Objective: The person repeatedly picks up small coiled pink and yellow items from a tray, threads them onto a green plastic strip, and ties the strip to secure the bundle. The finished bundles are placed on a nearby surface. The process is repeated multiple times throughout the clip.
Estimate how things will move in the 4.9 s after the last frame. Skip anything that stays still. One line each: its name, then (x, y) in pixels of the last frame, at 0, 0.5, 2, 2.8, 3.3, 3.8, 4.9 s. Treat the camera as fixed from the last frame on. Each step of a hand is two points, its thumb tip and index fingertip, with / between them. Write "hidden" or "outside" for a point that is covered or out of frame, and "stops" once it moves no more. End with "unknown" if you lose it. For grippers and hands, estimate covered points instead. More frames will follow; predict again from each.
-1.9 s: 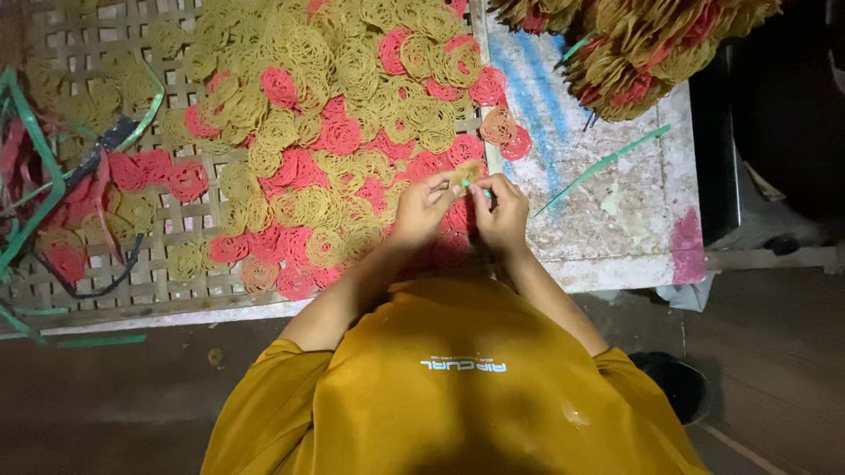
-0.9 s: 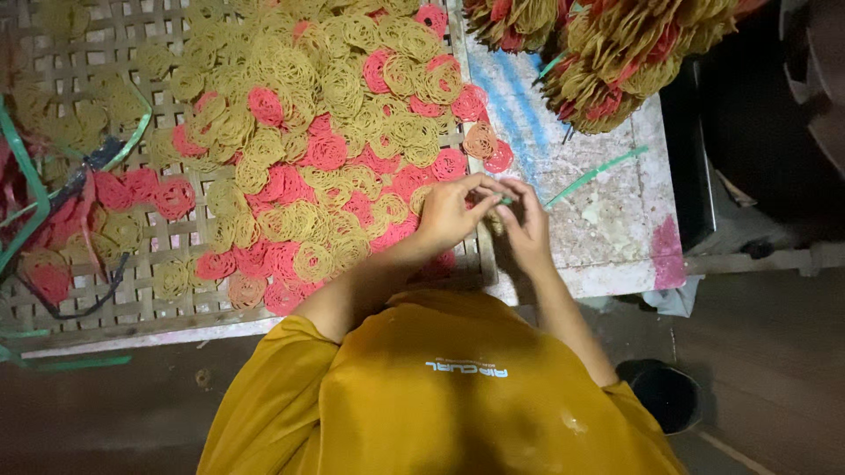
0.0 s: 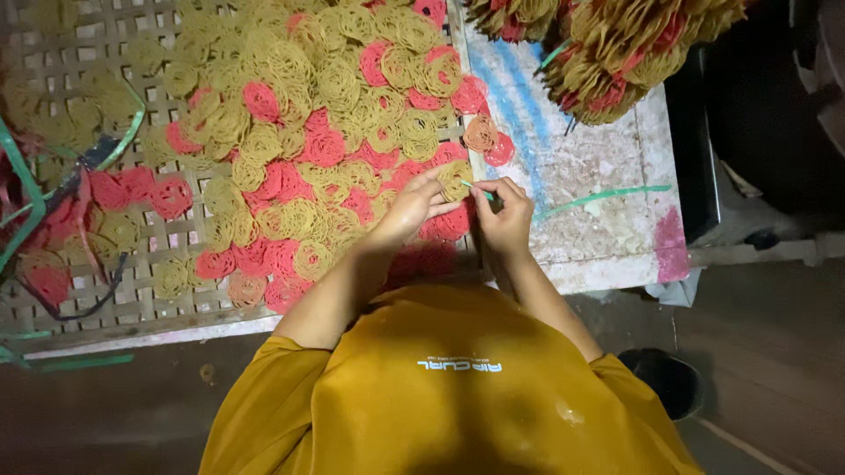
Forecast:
green plastic strip: (581, 201) (581, 201) (575, 242) (567, 243) (567, 242) (578, 247) (567, 244)
yellow coiled cracker: hidden hidden (420, 130) (451, 170) (483, 184) (498, 203) hidden
yellow coiled cracker: hidden hidden hidden (419, 143) (419, 143) (419, 143) (462, 170)
left hand: (441, 181)/(453, 162) (461, 197)/(476, 175) (419, 129)/(417, 104) (442, 164)/(455, 149) (470, 185)/(481, 174) (497, 174)/(509, 161) (445, 171)/(457, 157)
right hand: (476, 188)/(478, 186) (474, 192)/(479, 190) (490, 183)/(489, 182) (470, 187)/(474, 186) (486, 191)/(497, 177) (510, 188)/(508, 182) (475, 187)/(479, 191)

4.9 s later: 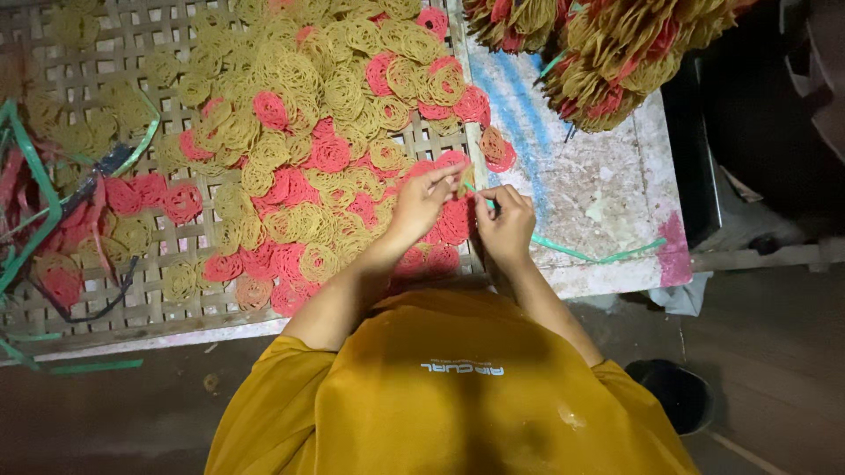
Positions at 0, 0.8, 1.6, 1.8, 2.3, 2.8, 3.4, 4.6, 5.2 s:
green plastic strip: (570, 252) (580, 254) (567, 250) (565, 247) (573, 193) stops
yellow coiled cracker: (466, 179) (502, 212) hidden hidden hidden hidden hidden hidden hidden
yellow coiled cracker: hidden hidden (477, 193) (482, 203) (500, 211) hidden hidden hidden hidden
yellow coiled cracker: hidden hidden hidden hidden hidden (434, 184) (464, 195) hidden hidden
yellow coiled cracker: (385, 154) (385, 154) (385, 154) (385, 154) (385, 154) (385, 154) (385, 154) (402, 144) (462, 180)
left hand: (449, 181)/(461, 167) (492, 188)/(499, 185) (467, 202)/(470, 190) (476, 200)/(481, 196) (504, 174)/(511, 152) (430, 195)/(433, 176) (454, 202)/(466, 189) (395, 149)/(398, 141) (447, 186)/(452, 175)
right hand: (478, 196)/(482, 200) (518, 197)/(516, 202) (484, 199)/(490, 201) (486, 203)/(487, 205) (512, 191)/(506, 187) (468, 205)/(469, 202) (474, 201)/(477, 201) (476, 188)/(474, 182) (468, 189)/(472, 191)

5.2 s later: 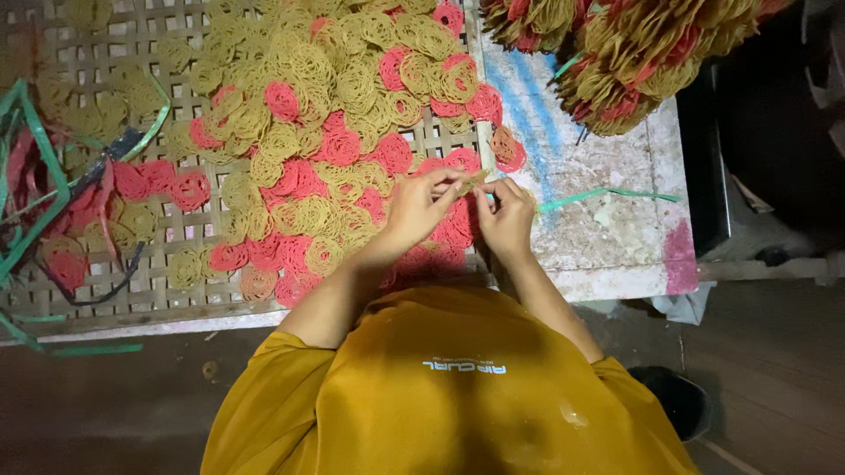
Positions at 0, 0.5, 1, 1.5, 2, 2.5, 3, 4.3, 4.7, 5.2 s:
green plastic strip: (578, 197) (584, 187) (585, 186) (581, 191) (577, 196) (575, 195) (593, 184) (578, 194) stops
yellow coiled cracker: (473, 181) (507, 201) hidden hidden hidden hidden hidden hidden hidden hidden
yellow coiled cracker: (419, 73) (419, 73) (419, 73) (424, 89) (460, 179) (477, 184) (518, 201) hidden hidden hidden
yellow coiled cracker: hidden hidden hidden hidden hidden hidden hidden (436, 162) (461, 183) (466, 184)
left hand: (457, 185)/(462, 175) (509, 183)/(510, 176) (476, 127)/(488, 109) (429, 89)/(433, 81) (450, 177)/(458, 169) (463, 193)/(476, 181) (492, 184)/(515, 163) (417, 160)/(420, 157) (444, 182)/(444, 179) (452, 186)/(450, 185)
right hand: (478, 189)/(481, 192) (523, 182)/(531, 167) (510, 178)/(504, 181) (494, 187)/(490, 179) (479, 193)/(478, 195) (478, 192)/(480, 194) (542, 200)/(537, 186) (492, 193)/(491, 192) (482, 194)/(484, 195) (481, 198)/(483, 198)

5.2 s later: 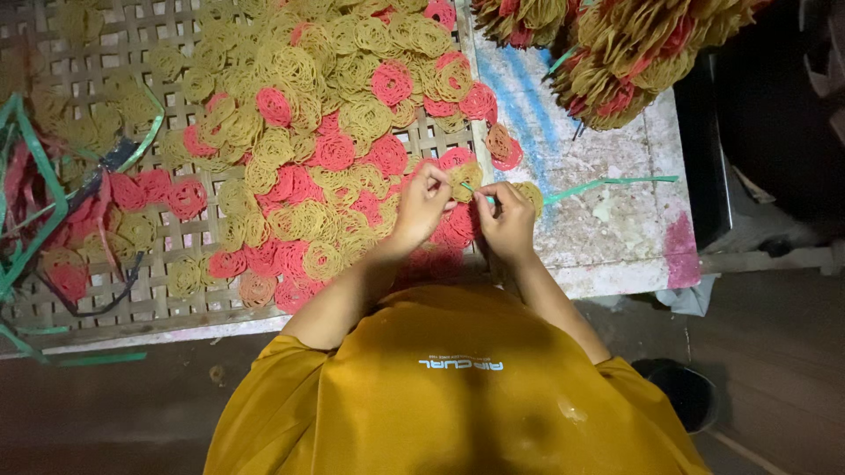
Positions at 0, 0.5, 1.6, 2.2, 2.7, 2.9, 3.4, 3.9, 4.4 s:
green plastic strip: (576, 190) (580, 185) (578, 187) (583, 186) (580, 186) (581, 186) (596, 181) (592, 183) (582, 187)
yellow coiled cracker: (463, 181) (500, 188) hidden hidden hidden hidden hidden hidden hidden
pink coiled cracker: hidden hidden hidden (466, 215) (474, 196) (486, 201) (526, 190) (529, 189) (533, 188)
left hand: (450, 183)/(447, 182) (490, 190)/(498, 183) (464, 201)/(479, 182) (467, 217)/(465, 198) (465, 209)/(469, 188) (474, 210)/(487, 190) (492, 187)/(517, 169) (466, 182)/(462, 142) (442, 163)/(450, 158)
right hand: (478, 194)/(481, 195) (506, 191)/(501, 191) (487, 193)/(483, 185) (506, 205)/(502, 199) (487, 208)/(490, 207) (489, 205)/(496, 202) (532, 201)/(533, 184) (524, 184)/(517, 184) (490, 193)/(492, 194)

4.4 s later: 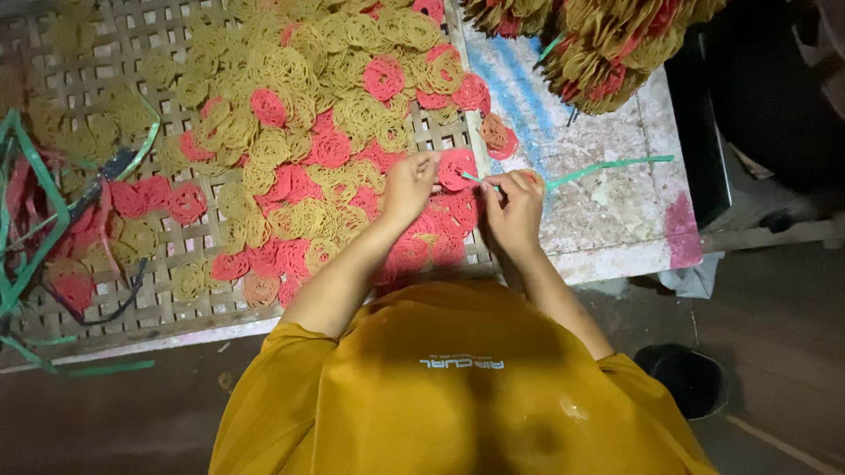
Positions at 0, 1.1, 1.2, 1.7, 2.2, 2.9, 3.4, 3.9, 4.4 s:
green plastic strip: (577, 173) (578, 178) (578, 178) (596, 172) (543, 193) (552, 177) (575, 192) stops
pink coiled cracker: (456, 169) (475, 179) (477, 177) (511, 186) (496, 176) (490, 170) (509, 225) hidden hidden
left hand: (437, 158)/(444, 152) (461, 178)/(471, 173) (467, 178)/(476, 173) (487, 175)/(499, 169) (458, 159)/(471, 155) (443, 157)/(453, 151) (476, 211)/(485, 207) (457, 203)/(463, 195) (396, 135)/(387, 104)
right hand: (485, 185)/(488, 186) (481, 186)/(484, 185) (483, 185)/(485, 183) (566, 201)/(560, 172) (553, 184)/(555, 183) (560, 173)/(558, 168) (579, 192)/(581, 180) (496, 210)/(492, 191) (469, 181)/(468, 181)

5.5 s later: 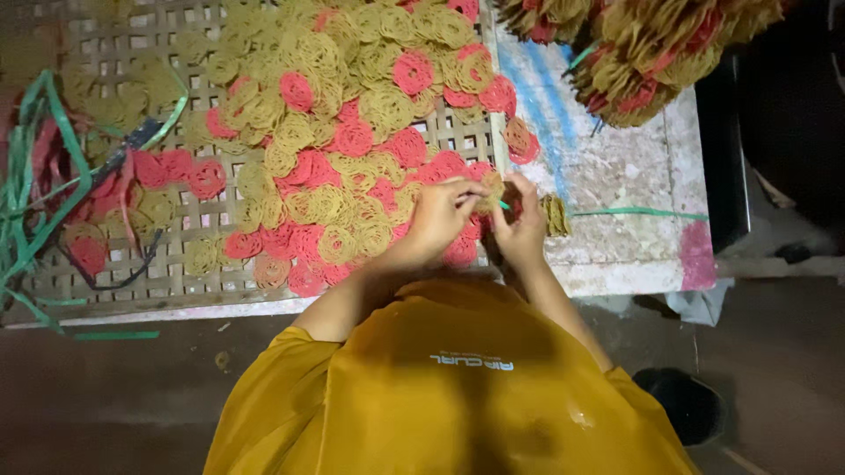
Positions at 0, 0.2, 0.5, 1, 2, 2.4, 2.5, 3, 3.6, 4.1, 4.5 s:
yellow coiled cracker: hidden hidden hidden (403, 110) (465, 192) (495, 203) (499, 214) (503, 220) hidden hidden hidden
yellow coiled cracker: hidden hidden hidden hidden (436, 139) (436, 139) (436, 139) (449, 157) (464, 176) (477, 196) (508, 214)
left hand: (476, 199)/(486, 190) (481, 192)/(490, 188) (493, 176)/(499, 160) (401, 116)/(393, 99) (459, 197)/(453, 195) (484, 206)/(495, 197) (490, 205)/(501, 199) (465, 158)/(471, 127) (452, 169)/(460, 156) (474, 190)/(482, 182) (507, 195)/(511, 173)
right hand: (496, 200)/(502, 186) (523, 205)/(513, 192) (508, 194)/(505, 191) (492, 199)/(491, 195) (483, 202)/(486, 202) (496, 205)/(500, 204) (511, 209)/(515, 200) (511, 203)/(504, 201) (488, 196)/(490, 199) (489, 197)/(490, 195) (518, 202)/(519, 188)

